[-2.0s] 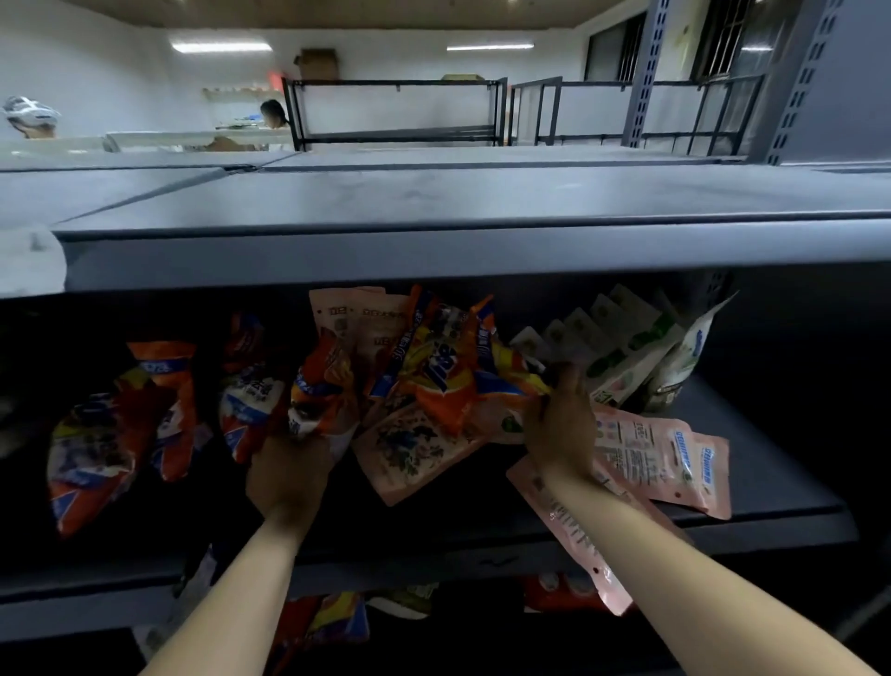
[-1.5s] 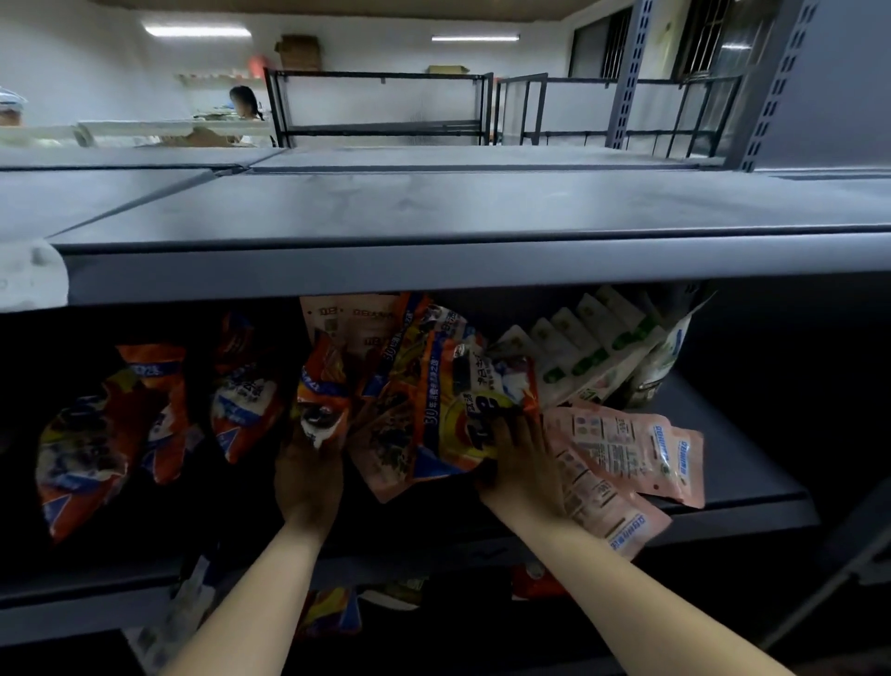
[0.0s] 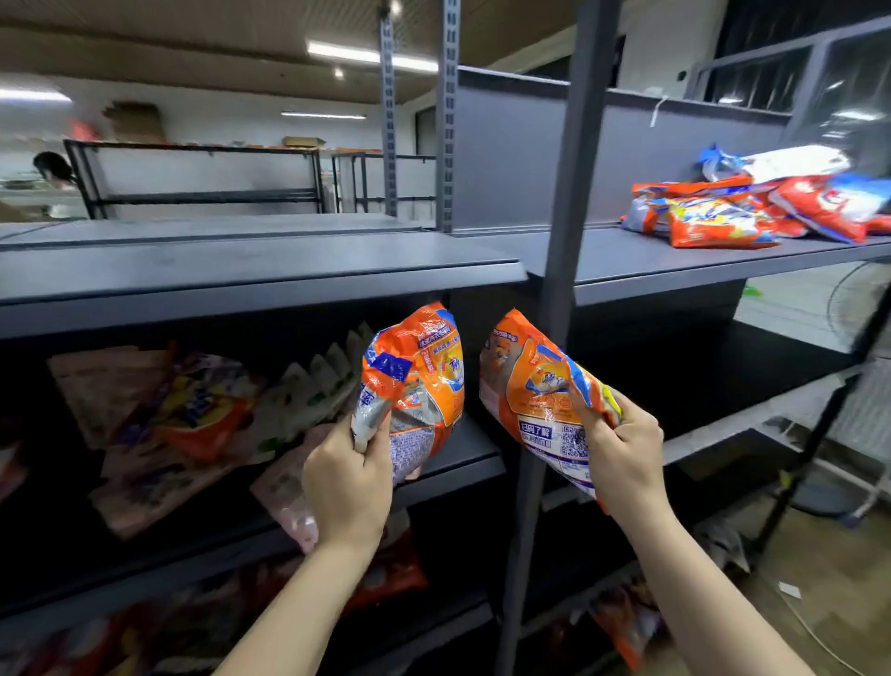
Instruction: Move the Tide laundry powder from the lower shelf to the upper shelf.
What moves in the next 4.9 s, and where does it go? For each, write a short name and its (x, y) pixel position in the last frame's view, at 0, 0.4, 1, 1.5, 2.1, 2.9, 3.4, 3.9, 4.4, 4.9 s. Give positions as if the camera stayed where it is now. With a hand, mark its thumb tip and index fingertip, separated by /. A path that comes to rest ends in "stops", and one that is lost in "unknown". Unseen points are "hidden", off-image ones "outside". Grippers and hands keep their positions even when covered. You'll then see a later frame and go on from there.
orange Tide powder bag: (412, 390) (590, 327) (678, 218) (686, 163) (661, 196) (625, 202) (621, 210) stops
orange Tide powder bag: (543, 400) (717, 370) (858, 290) (862, 243) (798, 174) (640, 186) (670, 183) (679, 181) (679, 181) hidden
left hand: (387, 407)/(379, 433) (617, 340)/(599, 373) (709, 210)/(690, 232) (721, 149)/(702, 168) (729, 198)/(697, 196) (697, 201)/(667, 198) (709, 205)/(693, 210) (745, 238)/(729, 242) (717, 310)/(695, 312) (624, 417)/(589, 416)
right hand: (571, 389)/(562, 392) (817, 354)/(792, 358) outside outside (890, 151)/(861, 166) (723, 193)/(714, 168) (757, 197)/(747, 180) (781, 240)/(764, 227) (768, 307)/(737, 295) (662, 399)/(638, 374)

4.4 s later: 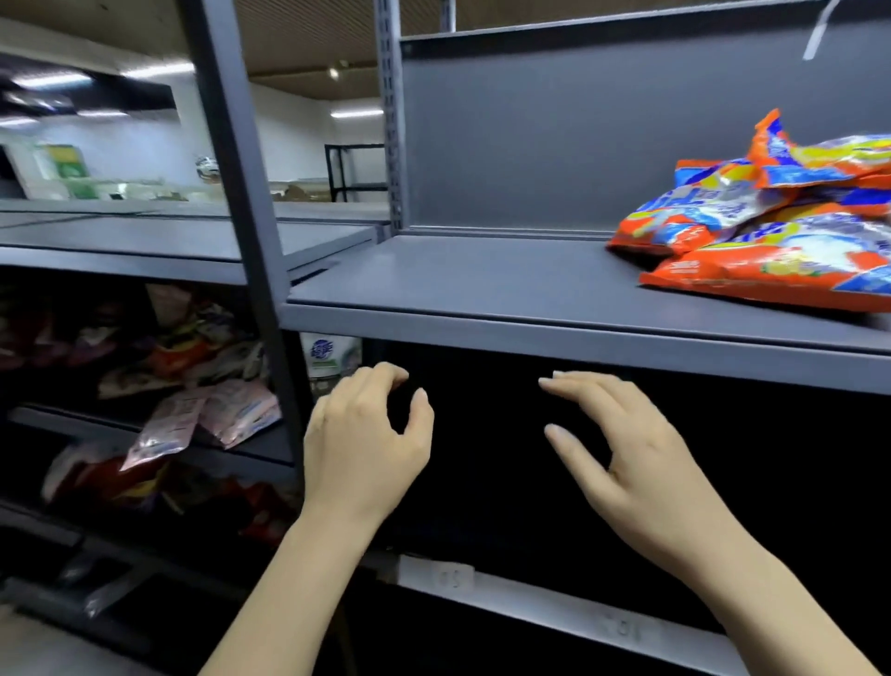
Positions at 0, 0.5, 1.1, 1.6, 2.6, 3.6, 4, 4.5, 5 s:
orange Tide powder bag: hidden (87, 333) (87, 333) (87, 333) (89, 323) (94, 339) (100, 338) (30, 328) (9, 346)
orange Tide powder bag: hidden (184, 336) (184, 336) (184, 336) (180, 328) (173, 352) (169, 357) (170, 355) (150, 380)
left hand: (419, 394)/(410, 387) (152, 462)/(162, 446) (25, 435)/(27, 431) (10, 374)/(11, 369) (98, 346)/(98, 326) (88, 359)/(85, 348) (86, 354)/(97, 343) (16, 347)/(22, 349) outside/(29, 346)
right hand: (552, 429)/(538, 389) (280, 481)/(288, 436) (141, 445)/(154, 411) (119, 387)/(129, 365) (137, 350)/(152, 332) (132, 361)/(161, 347) (141, 368)/(159, 353) (149, 354)/(124, 366) (54, 351)/(128, 395)

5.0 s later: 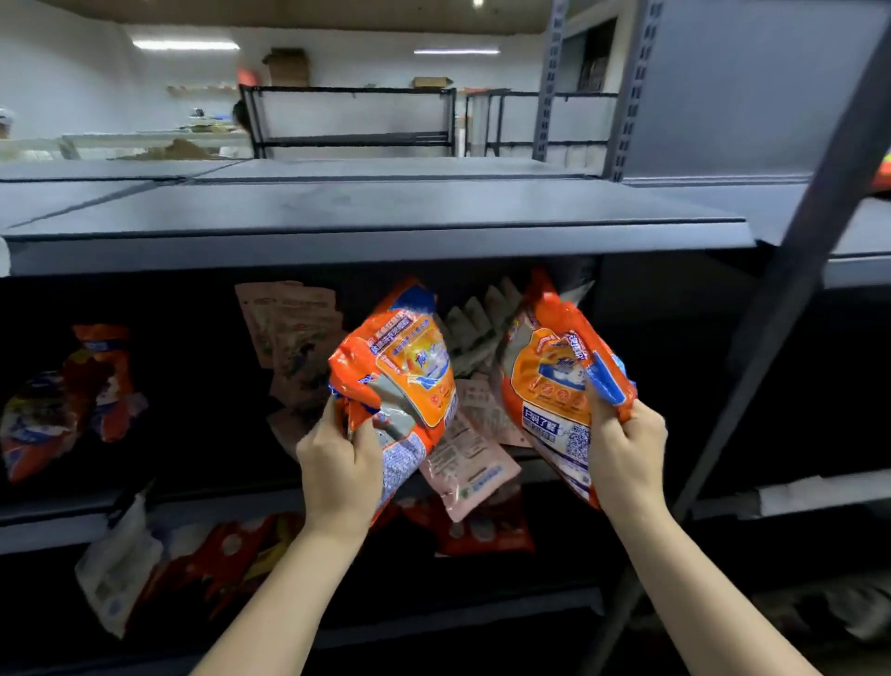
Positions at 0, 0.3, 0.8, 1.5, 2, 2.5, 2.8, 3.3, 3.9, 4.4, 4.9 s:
orange Tide powder bag: (397, 390) (488, 386) (802, 389) outside outside outside outside outside outside stops
orange Tide powder bag: (560, 390) (687, 431) outside outside outside outside outside outside outside stops
left hand: (363, 403)/(371, 387) (443, 400)/(458, 396) (749, 400)/(735, 416) outside outside outside outside outside outside outside outside
right hand: (585, 371)/(582, 413) (752, 430)/(715, 468) outside outside outside outside outside outside outside outside outside

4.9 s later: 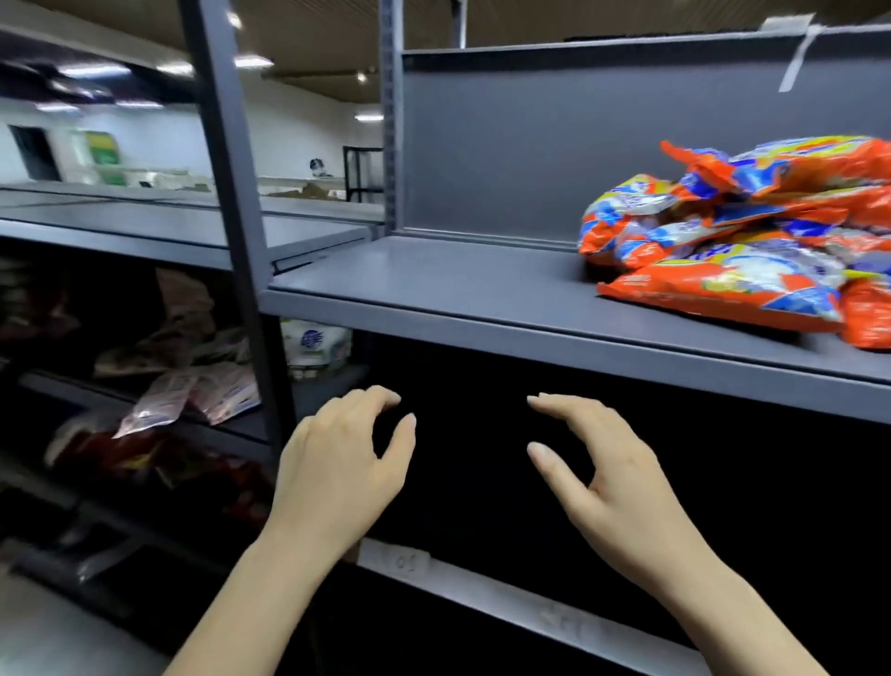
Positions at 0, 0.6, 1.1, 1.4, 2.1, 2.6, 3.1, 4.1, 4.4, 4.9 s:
orange Tide powder bag: hidden (23, 317) (23, 317) (23, 317) (23, 317) (32, 302) (41, 302) outside outside outside
orange Tide powder bag: hidden (67, 304) (67, 304) (67, 304) (67, 304) (67, 304) (77, 302) (26, 304) (11, 311) outside
left hand: (412, 412)/(404, 401) (75, 414)/(84, 400) outside outside outside (37, 325)/(44, 306) (39, 316)/(51, 314) outside outside outside
right hand: (535, 446)/(522, 401) (181, 437)/(204, 405) (77, 418)/(92, 391) (48, 385)/(61, 365) (47, 341)/(69, 326) (46, 323)/(77, 312) (58, 307)/(80, 315) (31, 305)/(17, 317) (3, 314)/outside outside

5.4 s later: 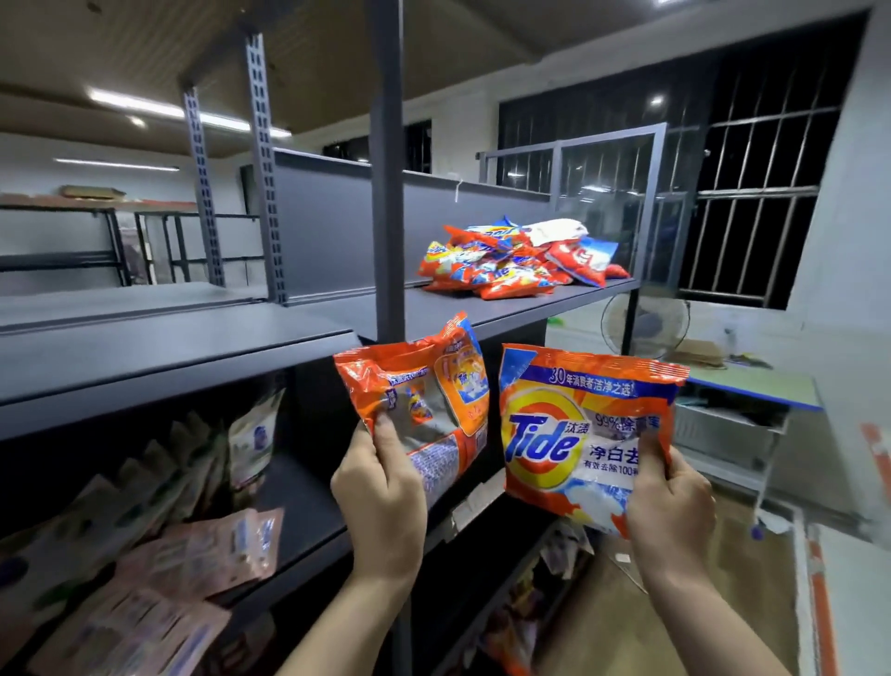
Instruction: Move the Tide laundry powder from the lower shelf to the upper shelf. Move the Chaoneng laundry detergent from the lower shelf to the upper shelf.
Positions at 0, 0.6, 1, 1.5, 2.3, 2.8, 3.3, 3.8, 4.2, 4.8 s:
orange Tide powder bag: (422, 411) (481, 262) (442, 237) (423, 270) (418, 275) (425, 276) stops
orange Tide powder bag: (588, 436) (636, 345) (620, 299) (596, 236) (467, 245) stops
left hand: (382, 418)/(408, 434) (473, 259)/(476, 273) (468, 235)/(463, 244) (490, 255)/(471, 254) (501, 275)/(480, 259) (488, 278)/(477, 279) (505, 291)/(489, 288) (467, 394)/(450, 391) (368, 503)/(344, 507) (202, 538)/(176, 550)
right hand: (650, 426)/(623, 465) (683, 335)/(663, 351) (652, 288)/(636, 310) (623, 230)/(609, 248) (496, 252)/(482, 241) (522, 267)/(513, 258) (545, 297)/(530, 287) (519, 374)/(497, 366) (443, 452)/(418, 440) (308, 490)/(289, 479)

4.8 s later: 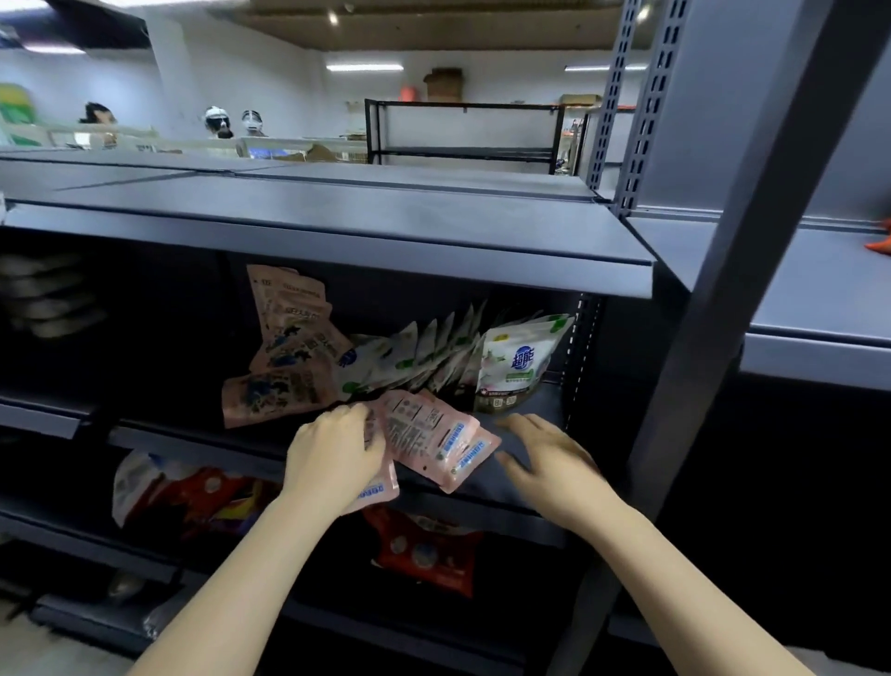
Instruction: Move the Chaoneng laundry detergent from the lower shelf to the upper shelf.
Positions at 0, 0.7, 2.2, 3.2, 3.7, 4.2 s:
white and green Chaoneng pouch: (362, 368) (364, 356) (394, 326) (393, 390) (789, 293) outside
white and green Chaoneng pouch: (519, 361) (509, 355) (533, 371) (586, 439) outside outside
left hand: (379, 419)/(366, 414) (384, 379)/(391, 360) (375, 304)/(373, 307) (350, 358)/(363, 389) (677, 103)/(656, 279) outside
right hand: (496, 447)/(491, 420) (481, 381)/(501, 394) (537, 399)/(537, 386) (610, 460)/(599, 469) outside outside

